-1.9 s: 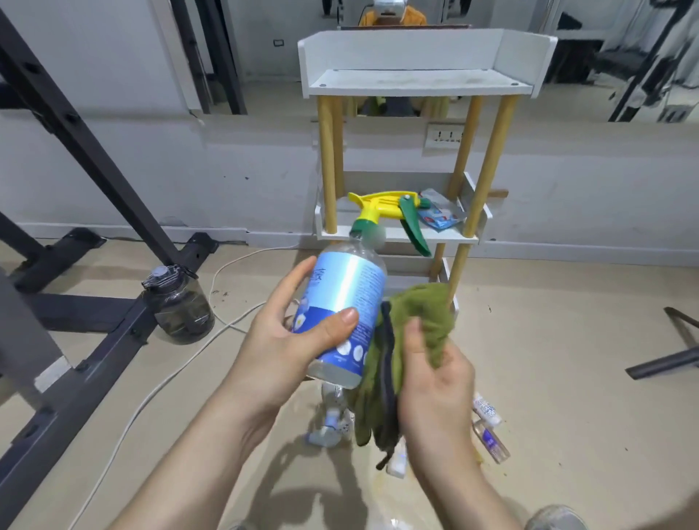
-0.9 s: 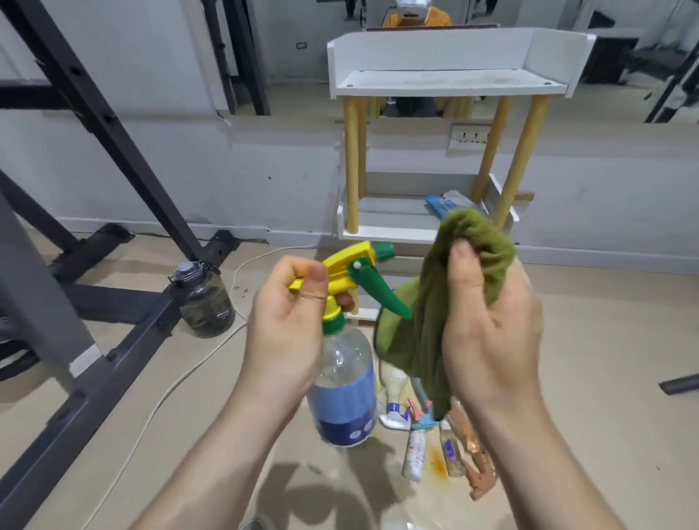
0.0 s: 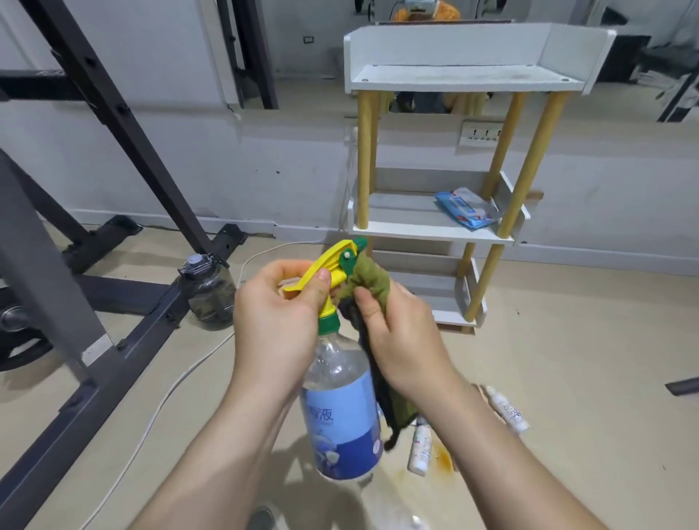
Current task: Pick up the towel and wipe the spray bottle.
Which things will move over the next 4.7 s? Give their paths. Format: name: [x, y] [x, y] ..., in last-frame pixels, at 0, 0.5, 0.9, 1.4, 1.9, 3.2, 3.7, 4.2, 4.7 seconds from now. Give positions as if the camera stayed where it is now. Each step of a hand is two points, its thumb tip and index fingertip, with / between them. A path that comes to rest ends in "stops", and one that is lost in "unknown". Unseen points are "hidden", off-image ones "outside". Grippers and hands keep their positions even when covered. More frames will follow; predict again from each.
spray bottle with blue label and yellow-green trigger: [336, 377] [331, 358] [314, 309] [291, 340] [287, 337] [239, 368] [248, 405] [271, 414] [271, 414]
green and gray towel: [377, 339] [426, 412] [314, 371] [313, 404] [284, 425] [289, 374] [303, 413] [358, 437] [457, 435]
left hand: [323, 269]/[323, 269] [311, 266]/[296, 286] [304, 266]/[296, 278] [273, 273]/[267, 283] [248, 273]/[232, 281] [192, 287]/[206, 282] [233, 380]/[230, 379] [255, 399]/[252, 386] [433, 358]/[439, 361]
right hand: [358, 285]/[351, 279] [375, 301]/[385, 326] [313, 308]/[338, 260] [302, 312]/[298, 309] [333, 336]/[317, 349] [226, 351]/[213, 328] [321, 381]/[319, 366] [371, 415]/[357, 407] [480, 416]/[455, 403]

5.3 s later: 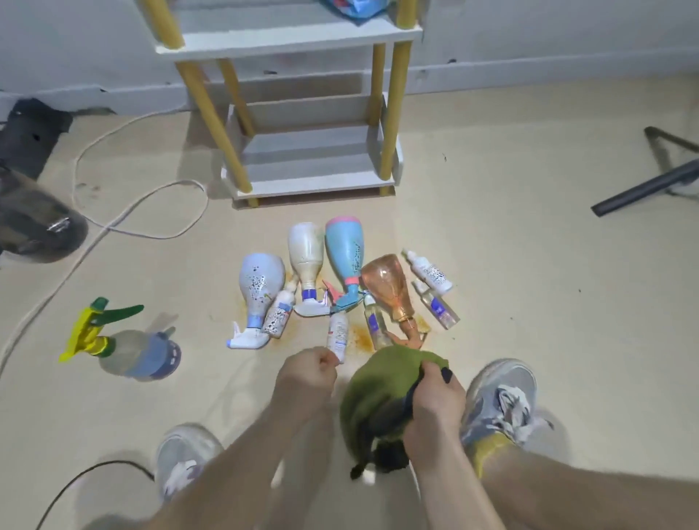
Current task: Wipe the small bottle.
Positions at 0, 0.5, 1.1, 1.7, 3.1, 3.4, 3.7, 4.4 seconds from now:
green and gray towel: [384, 402] [403, 379] [369, 366] [264, 468] outside [267, 448] [226, 444] [257, 513]
small clear mist bottle with purple label: [375, 323] [375, 318] [341, 311] [192, 218] [248, 303] [275, 276] [322, 279] [184, 290]
left hand: [333, 365]/[342, 369] [385, 315]/[372, 327] [352, 328]/[345, 346] [188, 314]/[211, 297] [205, 312]/[213, 327] [153, 310]/[205, 351] [49, 346]/[170, 329] [248, 357]/[234, 321]
right hand: [428, 366]/[413, 370] [438, 353]/[435, 353] [392, 298]/[362, 314] [242, 180]/[189, 236] [137, 385]/[205, 322] [251, 312]/[245, 289] [340, 287]/[297, 280] [262, 299]/[203, 310]

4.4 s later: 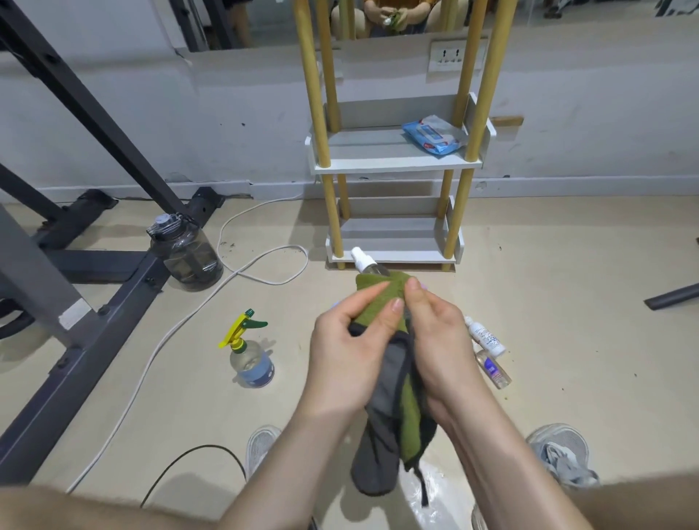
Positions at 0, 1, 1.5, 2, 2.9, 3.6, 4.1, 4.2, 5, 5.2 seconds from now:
green and gray towel: [391, 377] [351, 402] [369, 396] [387, 370] [357, 359] [355, 354] [343, 363] [363, 358] [383, 389] [372, 370]
small clear mist bottle with purple label: [374, 271] [335, 313] [356, 306] [369, 295] [366, 303] [360, 272] [320, 282] [348, 285] [373, 305] [359, 324]
left hand: [400, 298]/[399, 280] [309, 273]/[314, 296] [320, 270]/[339, 277] [361, 313]/[382, 316] [317, 287]/[335, 295] [331, 293]/[349, 295] [334, 289]/[356, 300] [363, 304]/[378, 311] [376, 303]/[363, 291] [372, 297]/[362, 305]
right hand: [403, 280]/[373, 285] [343, 338]/[339, 297] [387, 308]/[353, 332] [394, 289]/[376, 323] [399, 297]/[367, 324] [369, 321]/[387, 276] [346, 344]/[343, 305] [374, 332]/[360, 312] [366, 327]/[366, 305] [352, 374]/[356, 306]

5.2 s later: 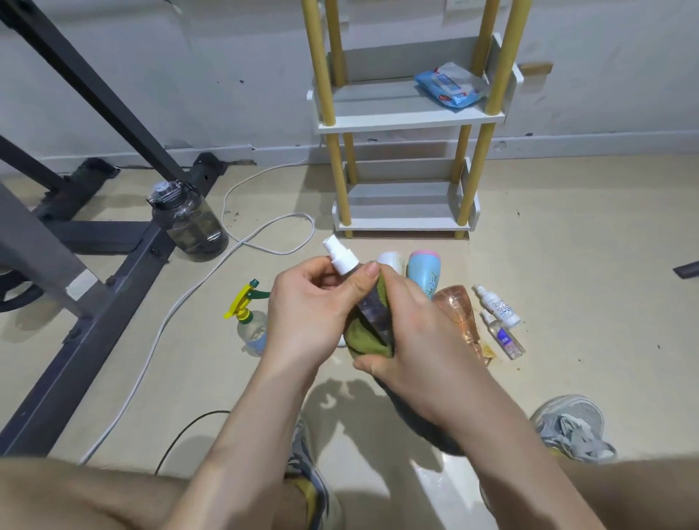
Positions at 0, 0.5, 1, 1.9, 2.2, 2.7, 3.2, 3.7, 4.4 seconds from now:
green and gray towel: [380, 344] [396, 405] [408, 399] [401, 386] [399, 380] [407, 394] [383, 366] [386, 373] [405, 330]
small clear mist bottle with purple label: [366, 295] [377, 321] [391, 332] [375, 314] [365, 325] [361, 311] [339, 302] [368, 307] [397, 267]
left hand: [380, 266]/[369, 274] [404, 301]/[375, 297] [387, 339]/[403, 311] [389, 321]/[392, 303] [378, 309]/[371, 323] [378, 318]/[377, 322] [361, 307]/[358, 305] [360, 306]/[364, 246] [390, 295]/[399, 262]
right hand: [359, 348]/[362, 276] [380, 347]/[388, 331] [390, 355]/[379, 338] [369, 335]/[377, 334] [365, 340]/[389, 339] [363, 362]/[376, 351] [376, 314]/[371, 339] [408, 287]/[402, 310] [407, 266]/[409, 230]

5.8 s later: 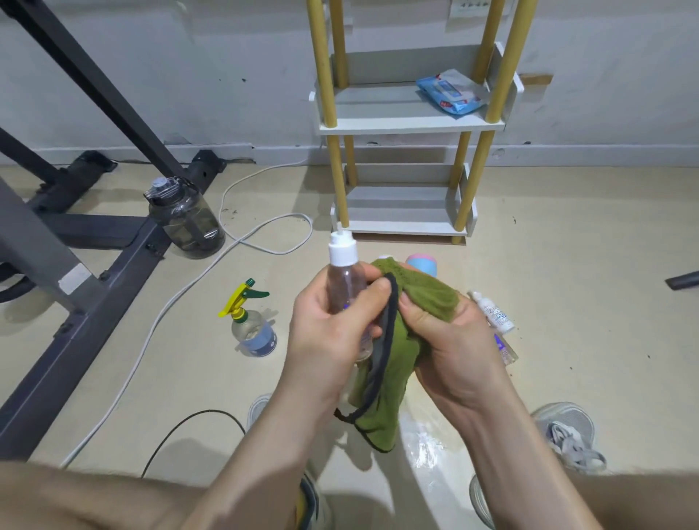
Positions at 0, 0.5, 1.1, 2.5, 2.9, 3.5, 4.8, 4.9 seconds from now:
green and gray towel: [395, 344] [405, 332] [407, 377] [421, 356] [413, 374] [401, 381] [405, 364] [432, 355]
small clear mist bottle with purple label: [347, 293] [343, 315] [350, 286] [366, 307] [365, 308] [374, 301] [445, 276] [456, 249]
left hand: [387, 287]/[383, 283] [380, 282]/[380, 295] [397, 290]/[366, 304] [390, 320]/[358, 318] [394, 321]/[358, 325] [389, 309]/[381, 283] [413, 289]/[396, 304] [472, 322]/[462, 291]
right hand: [389, 299]/[378, 274] [382, 298]/[399, 279] [428, 293]/[408, 291] [403, 280]/[406, 265] [409, 284]/[404, 268] [370, 292]/[395, 316] [440, 249]/[419, 254] [443, 259]/[423, 265]

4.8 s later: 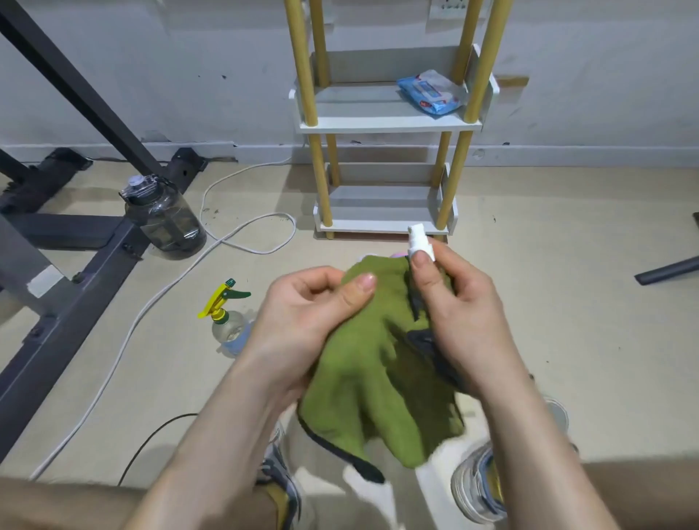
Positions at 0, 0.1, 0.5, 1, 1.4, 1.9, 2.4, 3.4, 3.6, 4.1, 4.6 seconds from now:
green and gray towel: [380, 361] [406, 351] [351, 354] [335, 351] [365, 313] [371, 353] [385, 379] [378, 365] [371, 358] [312, 315] [299, 361]
small clear mist bottle with purple label: [419, 273] [430, 246] [355, 268] [354, 257] [352, 247] [337, 268] [328, 266] [370, 298] [353, 311] [298, 324] hidden
left hand: [386, 286]/[371, 301] [442, 318]/[434, 287] [329, 253]/[368, 279] [339, 218]/[351, 264] [387, 290]/[389, 265] [334, 249]/[340, 243] [311, 238]/[299, 236] [382, 286]/[372, 272] [360, 319]/[352, 300] [308, 322]/[302, 319] [291, 326]/[295, 346]
right hand: [414, 246]/[395, 252] [417, 256]/[399, 263] [347, 289]/[366, 250] [308, 333]/[333, 271] [374, 346]/[357, 261] [362, 307]/[354, 272] [371, 332]/[382, 306] [400, 288]/[386, 301] [393, 284]/[386, 292] [318, 309]/[306, 308] [296, 342]/[288, 333]

